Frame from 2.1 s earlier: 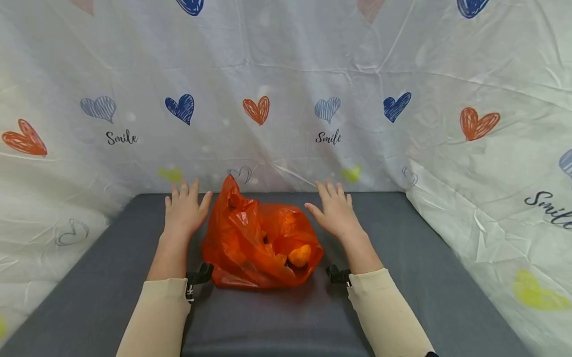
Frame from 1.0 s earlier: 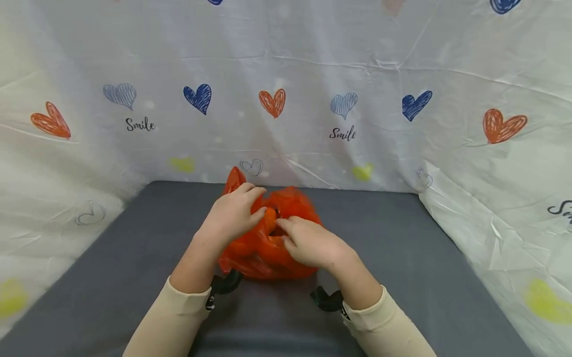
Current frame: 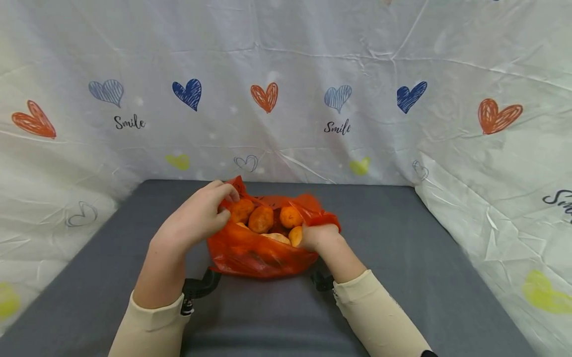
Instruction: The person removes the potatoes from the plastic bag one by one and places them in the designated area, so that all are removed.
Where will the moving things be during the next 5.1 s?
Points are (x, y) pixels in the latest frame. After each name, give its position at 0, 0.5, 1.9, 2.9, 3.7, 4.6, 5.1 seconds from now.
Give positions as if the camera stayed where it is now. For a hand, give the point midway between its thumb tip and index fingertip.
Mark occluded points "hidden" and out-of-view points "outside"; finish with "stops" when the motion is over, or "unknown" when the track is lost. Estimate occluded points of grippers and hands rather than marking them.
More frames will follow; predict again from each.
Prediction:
yellow potato: (297, 236) (298, 227) (362, 177) (351, 211) (349, 218) stops
left hand: (228, 208) (227, 203) (230, 195) (231, 196) (232, 196) (233, 197) (238, 199)
right hand: (300, 234) (273, 229) (364, 176) (350, 209) (348, 214) (325, 185) (260, 225)

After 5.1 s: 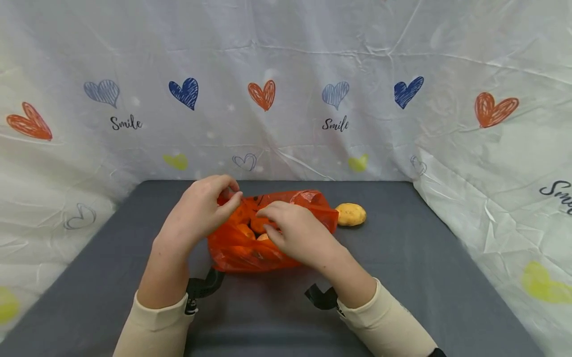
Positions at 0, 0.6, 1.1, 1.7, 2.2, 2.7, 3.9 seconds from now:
yellow potato: (265, 238) (270, 240) (272, 239) (273, 241) (277, 234) (288, 220) (339, 177)
left hand: (238, 197) (242, 200) (245, 201) stops
right hand: (261, 223) (274, 246) (277, 241) (275, 243) (283, 236) (293, 221) (346, 177)

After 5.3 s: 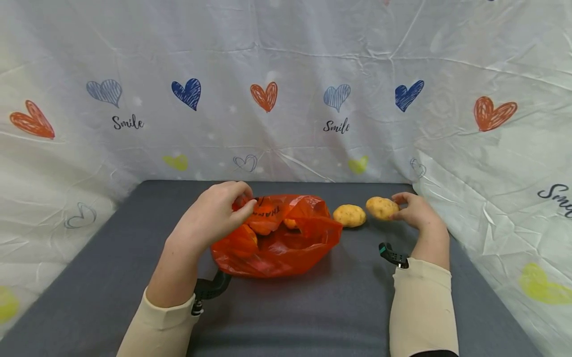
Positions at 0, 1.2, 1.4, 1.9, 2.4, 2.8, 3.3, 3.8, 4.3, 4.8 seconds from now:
left hand: (251, 204) (254, 206) (255, 206) (255, 206) (256, 207) (257, 207) (258, 208) (260, 208) stops
right hand: (389, 208) (385, 202) (381, 192) (352, 186) (302, 201) (268, 234) (274, 257) (282, 229) (293, 229) (286, 229)

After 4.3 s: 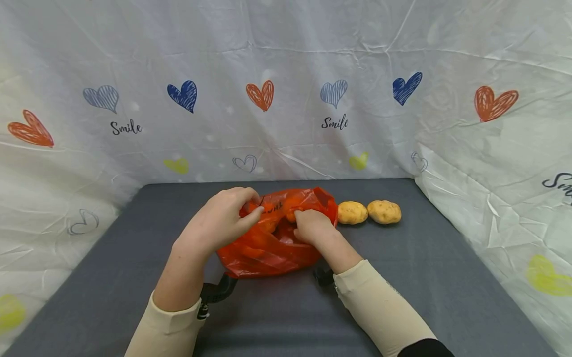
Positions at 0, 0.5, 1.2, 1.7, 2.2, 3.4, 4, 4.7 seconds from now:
yellow potato: (293, 213) (291, 213) (290, 214) (291, 211) (292, 212) (309, 199) (328, 192) (360, 185)
right hand: (294, 228) (287, 229) (286, 221) (288, 218) (289, 213) (311, 197) (333, 191) (365, 181)

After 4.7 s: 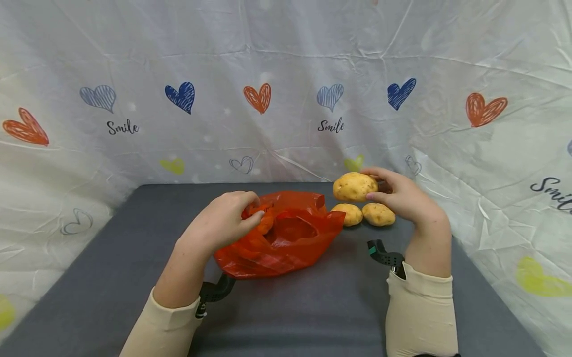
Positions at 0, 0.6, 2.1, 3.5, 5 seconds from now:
yellow potato: (355, 186) (388, 191) (346, 233) hidden (351, 233)
left hand: (260, 213) (261, 213) (261, 214) (249, 222) (259, 228)
right hand: (360, 183) (393, 186) (353, 225) (286, 213) (251, 256)

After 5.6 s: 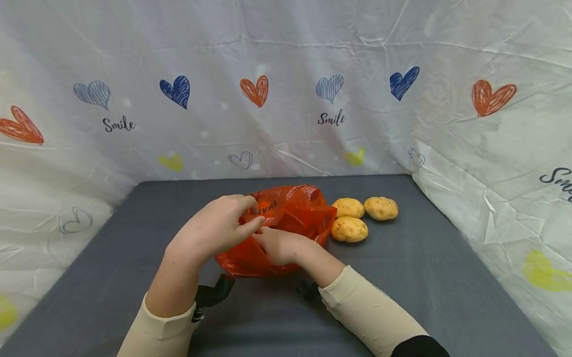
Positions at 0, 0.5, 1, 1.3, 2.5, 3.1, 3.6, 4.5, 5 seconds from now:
yellow potato: hidden hidden (268, 230) (276, 227) (302, 201) (332, 183) (347, 185) (382, 212) (385, 226)
right hand: (251, 250) (253, 243) (259, 230) (269, 225) (306, 201) (336, 180) (351, 185) (386, 210) (392, 223)

